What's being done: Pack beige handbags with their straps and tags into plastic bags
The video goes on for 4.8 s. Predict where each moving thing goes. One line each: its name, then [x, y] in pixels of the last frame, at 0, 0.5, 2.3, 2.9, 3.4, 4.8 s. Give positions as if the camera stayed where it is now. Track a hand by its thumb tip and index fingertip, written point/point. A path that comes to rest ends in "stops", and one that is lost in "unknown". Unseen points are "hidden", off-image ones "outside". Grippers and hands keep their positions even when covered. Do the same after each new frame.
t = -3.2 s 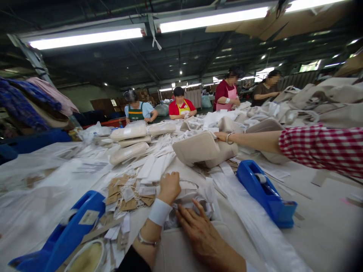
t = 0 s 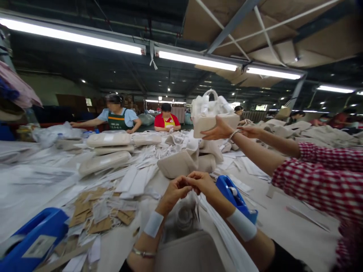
brown paper hang tag with string: [190, 185] [184, 182] hidden [182, 184] [176, 180] [195, 186]
left hand: [194, 187]/[190, 185] [180, 176]/[179, 178] [176, 194]/[173, 193] [172, 188]/[169, 186] [166, 184]/[162, 180] [178, 197]/[185, 196]
right hand: [185, 178]/[189, 182] [183, 193]/[181, 187] [173, 188]/[176, 191] [183, 184]/[176, 180] [179, 185]/[180, 188] [196, 182]/[194, 183]

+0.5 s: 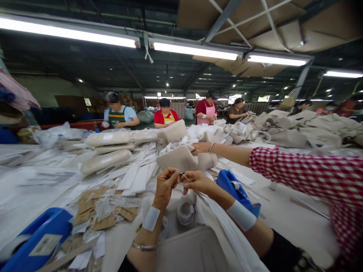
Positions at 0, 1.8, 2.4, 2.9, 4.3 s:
brown paper hang tag with string: [184, 178] hidden [183, 180] [177, 176] [196, 181]
left hand: [180, 172]/[179, 174] [177, 190]/[174, 189] [173, 184]/[170, 182] [167, 181]/[162, 177] [179, 193]/[187, 192]
right hand: [184, 189]/[181, 183] [174, 183]/[178, 186] [184, 180]/[177, 176] [179, 181]/[182, 184] [197, 178]/[195, 178]

